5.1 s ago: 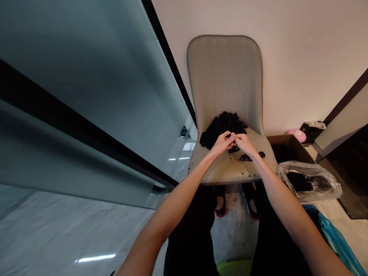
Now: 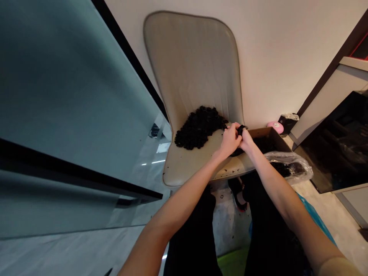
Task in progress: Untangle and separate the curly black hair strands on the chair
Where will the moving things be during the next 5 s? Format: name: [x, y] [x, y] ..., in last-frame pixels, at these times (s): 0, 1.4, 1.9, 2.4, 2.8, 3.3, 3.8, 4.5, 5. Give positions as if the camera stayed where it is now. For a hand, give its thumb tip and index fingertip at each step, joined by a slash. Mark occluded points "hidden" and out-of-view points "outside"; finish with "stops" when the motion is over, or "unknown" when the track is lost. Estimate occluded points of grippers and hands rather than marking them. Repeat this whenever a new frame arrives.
black perforated strip: [240, 133] [227, 153] [221, 153] [226, 153] [235, 151] stops
curly black strand: hidden hidden [212, 119] [216, 105] [215, 88] [223, 119] [213, 134] [209, 137] [208, 145]
left hand: [238, 136]/[240, 129] [221, 147]/[222, 148] [222, 148]/[223, 147] [224, 147]/[224, 146] [222, 140]/[223, 141] [210, 127]/[221, 128] [209, 128]/[213, 131] [212, 129]/[213, 131] [207, 130]/[210, 129]

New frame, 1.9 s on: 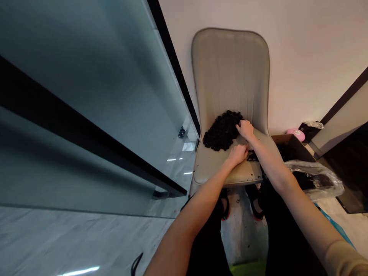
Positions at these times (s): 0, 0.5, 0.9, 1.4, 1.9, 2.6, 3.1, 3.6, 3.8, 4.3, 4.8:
black perforated strip: [252, 156] [257, 156] [271, 156] stops
curly black strand: [238, 123] [244, 110] [249, 94] [254, 123] [244, 137] [240, 140] [242, 147] [245, 149] [244, 148] [242, 149] [245, 148]
left hand: [246, 151]/[247, 151] [248, 150]/[247, 150] [247, 143]/[248, 144] [239, 130]/[248, 132] [241, 131]/[243, 134] [243, 132]/[244, 134] [242, 133]/[244, 132] [245, 135]/[242, 136] [246, 134]/[241, 136] [246, 132]/[237, 136] [243, 132]/[239, 135]
right hand: [238, 124]/[239, 125] [248, 104]/[248, 108] [260, 86]/[255, 92] [260, 107]/[257, 108] [250, 128]/[244, 125] [244, 129]/[245, 136] [245, 137]/[248, 145] [245, 132]/[244, 142] [245, 132]/[244, 144] [244, 130]/[237, 140] [248, 126]/[250, 139]

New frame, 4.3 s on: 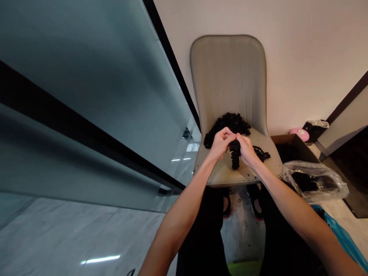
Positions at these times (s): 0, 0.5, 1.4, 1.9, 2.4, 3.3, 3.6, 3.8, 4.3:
curly black strand: [235, 151] [237, 150] [240, 155] [242, 154] [245, 161] [241, 152] [238, 152] stops
left hand: [238, 135]/[231, 138] [235, 134]/[233, 137] [238, 142]/[236, 140] [227, 135]/[222, 143] [210, 136]/[207, 137] [217, 132]/[218, 132] [235, 138]/[234, 137] [234, 140]/[232, 137] [236, 136]/[234, 135]
right hand: [235, 132]/[231, 142] [239, 129]/[243, 141] [235, 134]/[238, 147] [239, 130]/[244, 144] [236, 146]/[236, 147] [238, 140]/[239, 142] [234, 137]/[234, 139] [234, 135]/[233, 138] [235, 132]/[237, 142]

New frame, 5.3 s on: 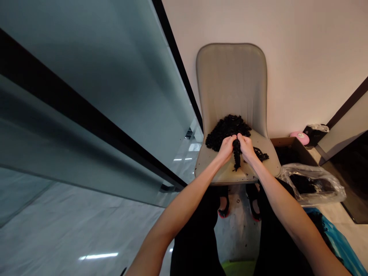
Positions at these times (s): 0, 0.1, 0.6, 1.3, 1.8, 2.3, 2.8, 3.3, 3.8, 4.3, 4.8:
curly black strand: [236, 152] [237, 152] [238, 149] [246, 151] [239, 150] [244, 156] [245, 157] [240, 154] [235, 149] [240, 156] [240, 151]
left hand: [237, 134]/[236, 140] [236, 135]/[237, 139] [233, 135]/[236, 137] [245, 141]/[242, 144] [237, 133]/[237, 134] [241, 142]/[239, 143] [241, 144]/[238, 150] [237, 137]/[237, 143] [222, 127]/[225, 132] [214, 135]/[214, 134] [223, 136]/[225, 138]
right hand: [237, 133]/[239, 143] [238, 133]/[239, 143] [241, 131]/[239, 139] [243, 134]/[246, 145] [243, 132]/[243, 143] [238, 136]/[238, 148] [237, 138]/[241, 149] [238, 133]/[242, 145] [240, 130]/[235, 143] [234, 138]/[231, 148] [243, 131]/[236, 140]

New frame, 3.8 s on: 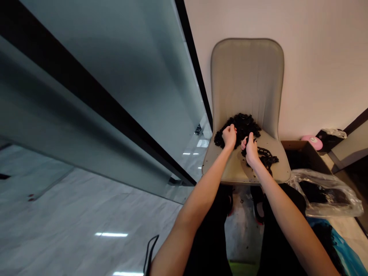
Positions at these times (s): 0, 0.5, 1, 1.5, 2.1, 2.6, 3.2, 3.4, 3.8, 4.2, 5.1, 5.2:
curly black strand: [246, 150] [249, 157] [250, 152] [250, 151] [253, 154] [252, 156] [250, 155] [249, 156] [247, 156] [256, 148] [247, 148] [246, 149]
left hand: [232, 126]/[235, 131] [224, 133]/[223, 132] [233, 134]/[235, 137] [250, 139]/[244, 145] [249, 140]/[242, 147] [251, 143]/[243, 150] [245, 139]/[241, 147] [243, 144]/[240, 149] [240, 140]/[238, 145] [227, 130]/[228, 131] [228, 134]/[228, 133] [230, 133]/[231, 132]
right hand: [252, 129]/[246, 143] [245, 138]/[241, 148] [254, 131]/[246, 140] [251, 131]/[246, 142] [247, 133]/[247, 148] [245, 136]/[247, 150] [247, 133]/[245, 144] [243, 136]/[246, 148] [246, 133]/[243, 143] [261, 127]/[256, 138] [247, 133]/[244, 144] [246, 134]/[244, 145]

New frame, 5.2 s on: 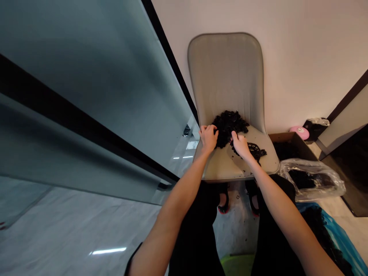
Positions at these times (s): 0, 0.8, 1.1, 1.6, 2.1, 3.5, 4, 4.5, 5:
curly black strand: [233, 146] [236, 145] [237, 147] [232, 146] [233, 150] [233, 153] [236, 152] [232, 150] [238, 148]
left hand: [218, 132]/[218, 131] [229, 137]/[230, 138] [234, 140]/[233, 142] [228, 135]/[227, 138] [229, 132]/[226, 138] [234, 136]/[231, 141] [234, 139]/[226, 147] [227, 126]/[226, 137] [233, 131]/[231, 141]
right hand: [232, 131]/[231, 142] [236, 127]/[234, 137] [237, 127]/[235, 136] [227, 134]/[226, 137] [225, 138]/[226, 145] [232, 129]/[232, 144] [228, 132]/[230, 145] [234, 123]/[233, 138] [231, 123]/[233, 139]

